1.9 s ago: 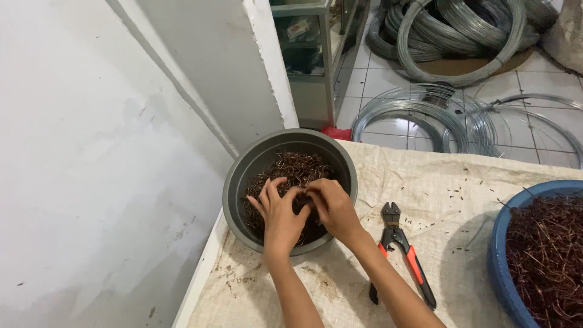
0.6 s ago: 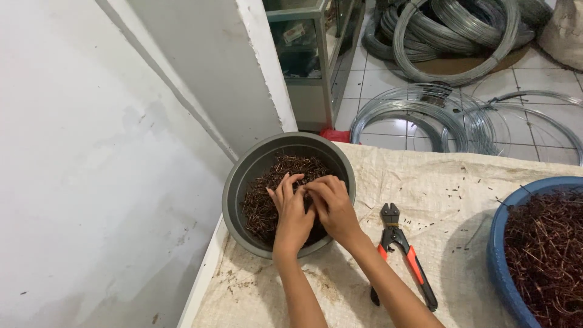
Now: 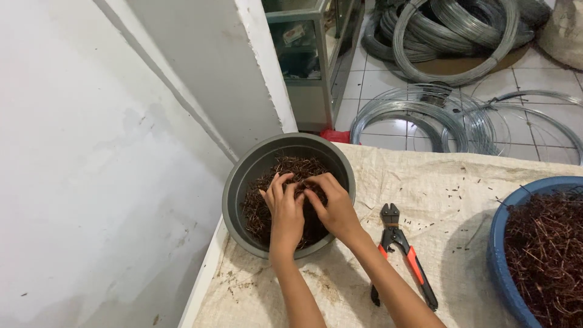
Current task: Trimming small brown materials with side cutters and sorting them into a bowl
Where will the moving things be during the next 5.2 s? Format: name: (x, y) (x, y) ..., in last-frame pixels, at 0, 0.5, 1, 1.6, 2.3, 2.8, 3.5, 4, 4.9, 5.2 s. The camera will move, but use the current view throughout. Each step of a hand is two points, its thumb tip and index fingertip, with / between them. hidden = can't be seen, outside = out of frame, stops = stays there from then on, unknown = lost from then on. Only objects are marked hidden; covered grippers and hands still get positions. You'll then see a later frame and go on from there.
left hand: (303, 195)/(302, 190) (295, 197)/(298, 197) (293, 194)/(294, 196) (283, 189)/(285, 191) (281, 194)/(280, 198) (286, 191)/(288, 192) (290, 191)/(289, 192) (291, 190)/(290, 191) (290, 195)/(288, 196) (292, 195)/(291, 196)
right hand: (307, 190)/(305, 180) (305, 195)/(302, 186) (301, 200)/(296, 189) (306, 198)/(303, 179) (313, 195)/(301, 189) (306, 196)/(302, 194) (309, 190)/(306, 185) (309, 189)/(307, 181) (298, 205)/(296, 197) (302, 198)/(297, 198)

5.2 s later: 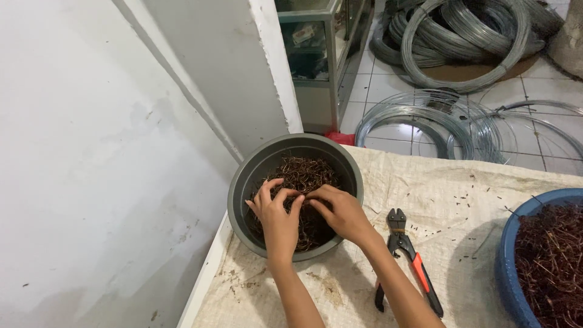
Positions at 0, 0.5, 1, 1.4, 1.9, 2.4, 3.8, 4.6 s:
thin brown wire piece: hidden hidden (417, 194) (498, 224) hidden hidden hidden hidden
left hand: (301, 196)/(299, 197) (308, 189)/(304, 190) (414, 208)/(405, 204) (485, 248)/(484, 227) (471, 250)/(471, 222) (324, 220)/(304, 195) (307, 205)/(302, 203) (297, 202)/(289, 204)
right hand: (311, 200)/(306, 199) (311, 201)/(306, 194) (420, 197)/(419, 182) (504, 227)/(510, 215) (491, 236)/(494, 221) (336, 217)/(337, 198) (310, 196)/(310, 196) (307, 202)/(303, 189)

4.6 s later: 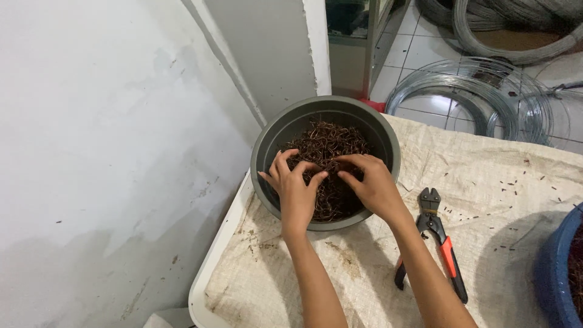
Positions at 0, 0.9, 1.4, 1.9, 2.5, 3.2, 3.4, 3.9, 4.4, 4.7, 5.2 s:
left hand: (326, 170)/(318, 172) (330, 180)/(323, 179) (327, 172)/(323, 170) (325, 174)/(323, 175) (319, 172)/(318, 174) (323, 170)/(322, 173) (322, 172)/(323, 175) (333, 182)/(325, 178) (334, 179)/(328, 181) (341, 182)/(332, 181) (325, 180)/(320, 179)
right hand: (337, 171)/(334, 158) (342, 168)/(339, 162) (347, 170)/(344, 160) (344, 171)/(339, 163) (338, 186)/(332, 173) (333, 177)/(334, 176) (334, 179)/(333, 175) (336, 178)/(337, 176) (339, 173)/(341, 173) (339, 173)/(340, 174) (376, 136)/(338, 145)

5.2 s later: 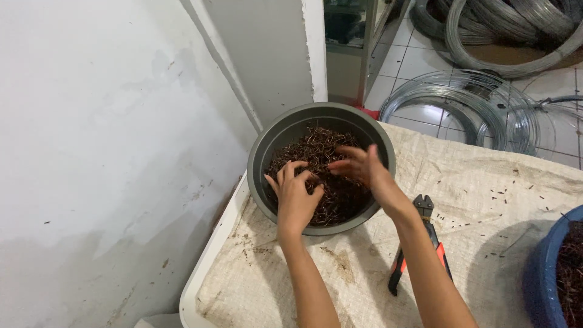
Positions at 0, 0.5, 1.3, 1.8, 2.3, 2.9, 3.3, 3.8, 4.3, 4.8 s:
left hand: (322, 185)/(317, 184) (319, 185)/(314, 183) (318, 184)/(315, 184) (320, 182)/(317, 184) (327, 182)/(324, 183) (328, 183)/(324, 178) (329, 182)/(326, 178) (324, 181)/(322, 179) (322, 180)/(320, 179) (346, 179)/(342, 177)
right hand: (374, 142)/(335, 150) (404, 133)/(347, 137) (400, 133)/(339, 148) (332, 174)/(325, 165) (328, 180)/(328, 179) (340, 175)/(332, 175) (339, 174)/(332, 171) (345, 170)/(334, 170) (342, 175)/(332, 165) (372, 191)/(374, 171)

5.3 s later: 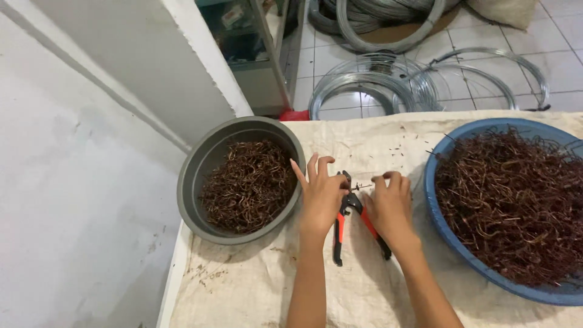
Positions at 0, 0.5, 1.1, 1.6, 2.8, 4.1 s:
black and orange side cutters: (353, 207) (347, 208) (357, 204) (362, 200) (362, 202) (365, 193)
knotted brown wire piece: (359, 188) (346, 183) (353, 177) (343, 160) (335, 160) (335, 153)
left hand: (349, 195)/(345, 190) (337, 190)/(335, 185) (345, 185)/(341, 181) (337, 168)/(331, 168) (330, 171)/(325, 172) (325, 163)/(325, 166)
right hand: (365, 198)/(375, 183) (325, 251)/(347, 197) (364, 211)/(373, 197) (366, 221)/(381, 198) (348, 210)/(377, 200) (371, 217)/(373, 214)

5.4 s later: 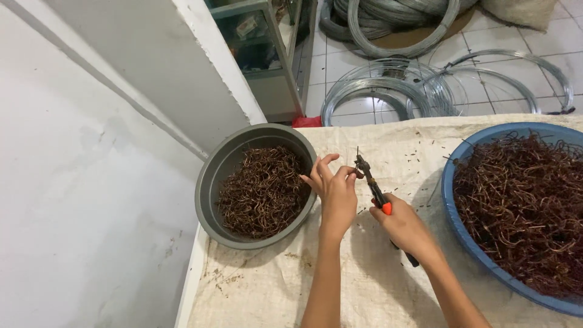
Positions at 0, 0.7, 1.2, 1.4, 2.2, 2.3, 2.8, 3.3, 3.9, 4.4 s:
black and orange side cutters: (376, 191) (376, 192) (379, 191) (378, 193) (375, 166) (374, 168) (378, 172) (378, 173) (375, 174) (375, 178)
right hand: (372, 212)/(375, 211) (374, 211)/(375, 205) (376, 209)/(382, 199) (369, 215)/(380, 215) (366, 186)/(372, 186) (371, 190)/(374, 187) (372, 197)/(371, 189) (372, 195)/(374, 193) (371, 197)/(373, 195) (372, 201)/(373, 198)

